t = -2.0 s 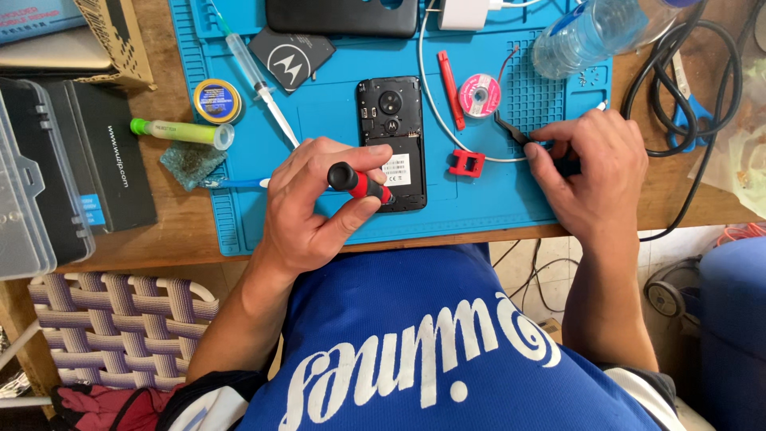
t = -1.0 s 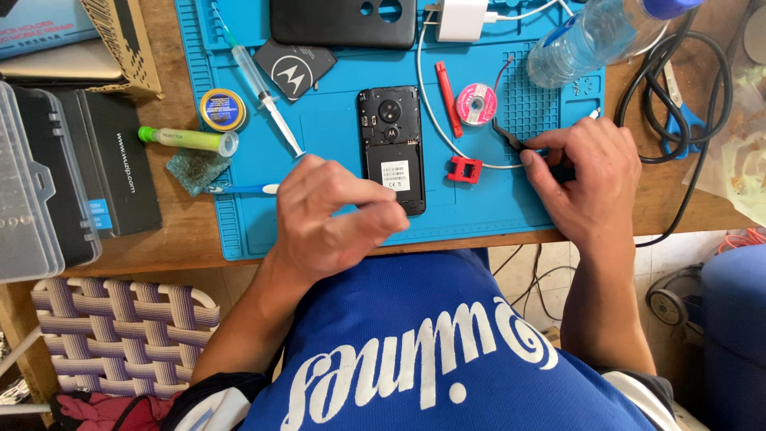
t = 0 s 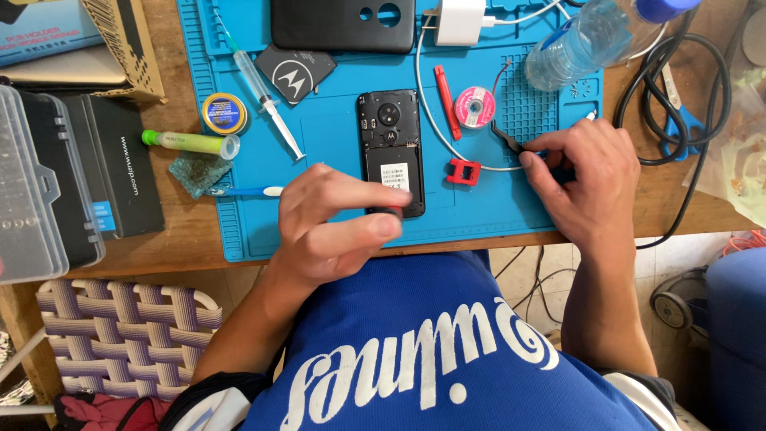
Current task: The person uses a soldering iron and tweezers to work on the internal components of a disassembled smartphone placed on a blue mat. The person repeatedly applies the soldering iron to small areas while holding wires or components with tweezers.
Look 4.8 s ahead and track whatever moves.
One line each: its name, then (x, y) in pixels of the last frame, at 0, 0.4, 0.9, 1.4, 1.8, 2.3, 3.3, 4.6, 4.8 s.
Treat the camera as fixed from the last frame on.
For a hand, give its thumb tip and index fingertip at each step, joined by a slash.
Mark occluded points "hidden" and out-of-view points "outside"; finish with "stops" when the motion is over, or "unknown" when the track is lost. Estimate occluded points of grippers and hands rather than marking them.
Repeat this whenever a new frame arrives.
small red magnetizer block: (463, 174) (463, 174) (463, 175) (453, 195) (448, 195) (448, 194) (455, 193) (448, 194) (448, 195)
black curved tweezers: (521, 151) (530, 163) (497, 135) stops
left hand: (391, 225)/(392, 225) (377, 211)/(374, 208) (373, 206)/(375, 209) (375, 216)/(372, 206) (379, 211)/(371, 199) (384, 212)/(367, 197) (386, 220)/(373, 202) stops
right hand: (525, 149)/(533, 152) (511, 161)/(532, 152) (465, 191)/(483, 159) (457, 200)/(465, 181) (451, 204)/(460, 177) (443, 201)/(455, 180) (466, 197)/(455, 180) (439, 208)/(457, 187) (439, 209)/(461, 187)

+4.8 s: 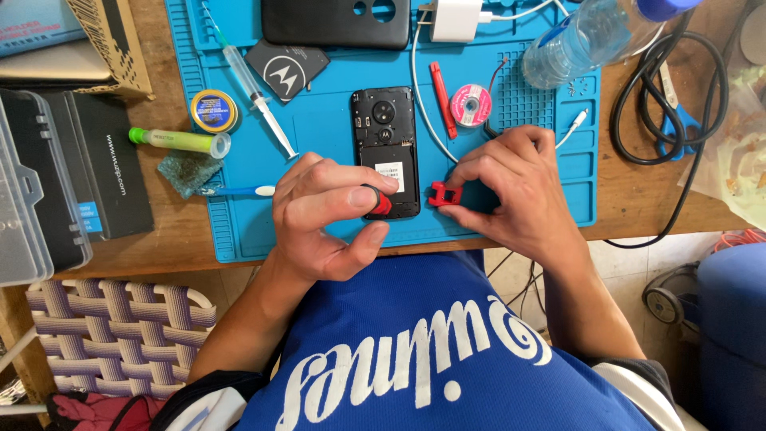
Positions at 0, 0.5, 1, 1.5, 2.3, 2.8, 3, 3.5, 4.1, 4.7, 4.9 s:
red and black screwdriver: (381, 205) (378, 208) (383, 217) (389, 223) (389, 228) (396, 216) (386, 219) (375, 214) (361, 209) (334, 204) (358, 208)
black curved tweezers: (492, 132) (492, 132) (492, 132) (492, 132) (535, 158) (539, 161) (554, 179) (539, 160) (535, 159) (528, 158) (529, 159)
left hand: (383, 221)/(366, 199) (377, 222)/(362, 204) (387, 236)/(383, 218) (377, 246)/(391, 245) (375, 247)/(395, 244) (388, 231)/(404, 228) (387, 240)/(386, 227) (372, 231)/(401, 216) (388, 219)/(357, 209) (375, 241)/(385, 211) (377, 217)/(376, 186)
right hand: (436, 209)/(457, 187) (436, 217)/(450, 189) (459, 193)/(468, 171) (507, 182)/(511, 174) (513, 143)/(522, 139) (525, 152)/(535, 143) (525, 159)/(521, 150) (529, 157)/(527, 143) (528, 155)/(524, 150) (520, 157)/(515, 152) (519, 157)/(515, 150)

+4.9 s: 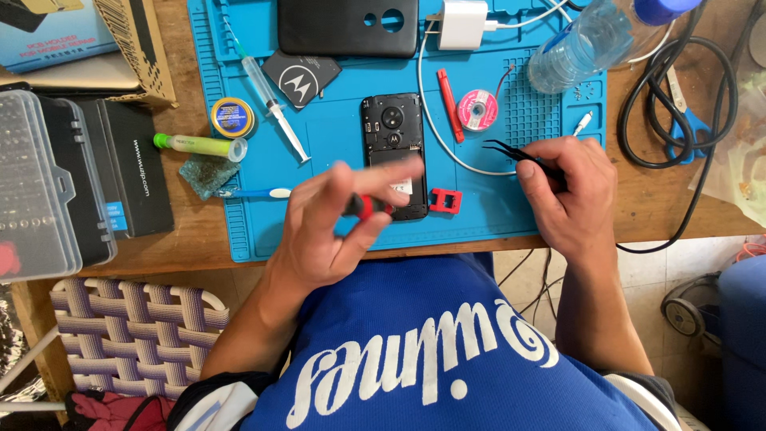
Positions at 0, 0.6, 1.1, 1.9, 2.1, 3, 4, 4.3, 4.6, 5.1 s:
red and black screwdriver: (364, 206) (381, 225) (371, 231) (357, 221) (358, 219) (360, 216) (398, 215) (398, 217) (396, 211) (403, 214)
left hand: (382, 215)/(380, 183) (415, 241)/(411, 199) (411, 232)/(387, 212) (409, 221)/(376, 206) (410, 221)/(378, 206) (410, 219)/(381, 203) (390, 238)/(384, 230) (402, 239)/(387, 230) (404, 227)/(379, 219) (395, 222)/(397, 215)

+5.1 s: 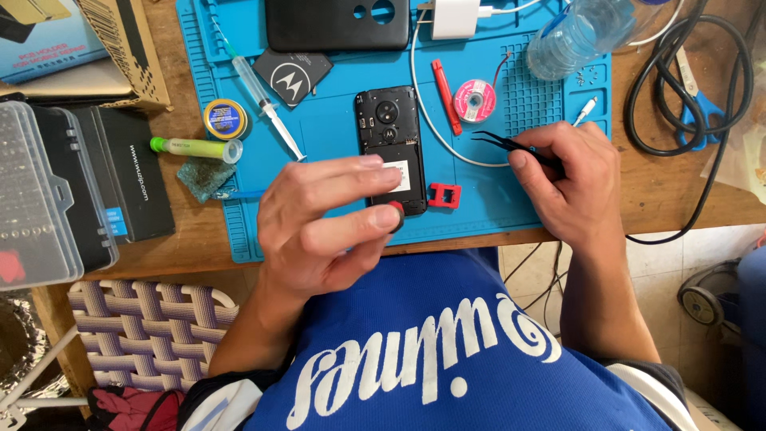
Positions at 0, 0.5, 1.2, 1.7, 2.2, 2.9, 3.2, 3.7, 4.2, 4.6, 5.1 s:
red and black screwdriver: (394, 213) (390, 225) (386, 239) (363, 225) (345, 211) (340, 201) (339, 201) (345, 203) (448, 228) (510, 181) (508, 180)
black curved tweezers: (523, 148) (522, 149) (521, 148) (520, 147) (523, 148) hidden hidden hidden (485, 135) stops
left hand: (387, 222)/(387, 215) (389, 248)/(389, 251) (391, 231)/(382, 229) (401, 240)/(356, 210) (386, 220)/(333, 196) (374, 210)/(333, 184) (375, 209)/(338, 182) (375, 212)/(346, 183) (435, 231)/(428, 191) (385, 205)/(431, 173) (401, 197)/(433, 167)
right hand: (515, 152)/(520, 150) (513, 151)/(519, 151) (511, 149)/(520, 149) (511, 148)/(519, 149) (514, 154)/(519, 141) (430, 207)/(436, 202) (430, 206)/(436, 203) (488, 162)/(493, 153) (438, 226)/(438, 192) (451, 192)/(458, 175) (453, 196)/(458, 179)

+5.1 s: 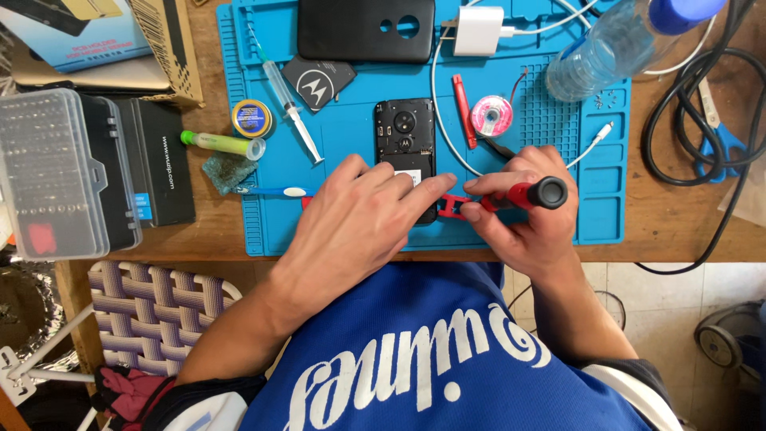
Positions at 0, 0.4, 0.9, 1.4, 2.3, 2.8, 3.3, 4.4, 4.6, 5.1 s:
blue and white toothbrush: (291, 192) (291, 192) (291, 192) (291, 192) (291, 192) (293, 202) (292, 173) stops
left hand: (414, 203)/(448, 176) (405, 209)/(419, 196) (399, 215)/(424, 187) (399, 217)/(418, 197) (396, 223)/(421, 208) (399, 219)/(421, 203) (398, 216)/(419, 196) (397, 206)/(417, 199) (412, 196)/(417, 204) (424, 198)/(423, 207)

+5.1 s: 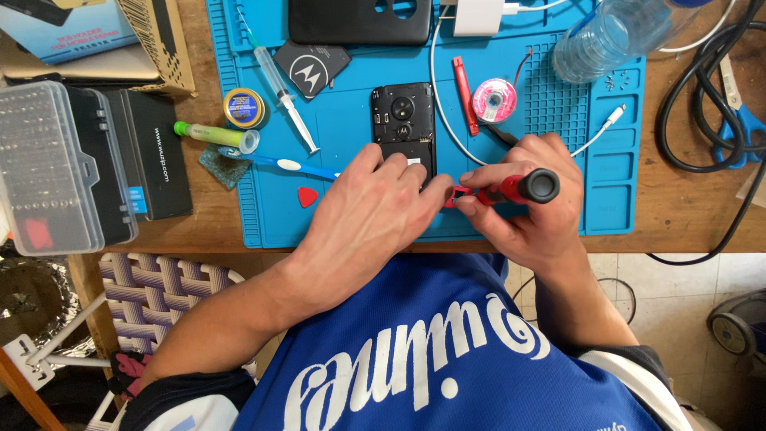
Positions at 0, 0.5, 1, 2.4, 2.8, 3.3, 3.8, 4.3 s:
red and black screwdriver: (513, 189) (512, 187) (518, 216) (474, 209) (457, 219) (423, 215) (380, 209) (380, 212)
left hand: (422, 189)/(421, 198) (416, 187)/(417, 198) (395, 218)/(392, 180) (386, 210)/(372, 188) (388, 214)/(375, 183) (378, 236)/(403, 234) (388, 214)/(385, 214) (388, 227)/(356, 223)
right hand: (457, 198)/(466, 181) (458, 196)/(469, 182) (452, 211)/(452, 195) (409, 214)/(412, 205) (398, 216)/(402, 209) (388, 215)/(420, 201) (535, 185)/(539, 178) (540, 164)/(549, 157)

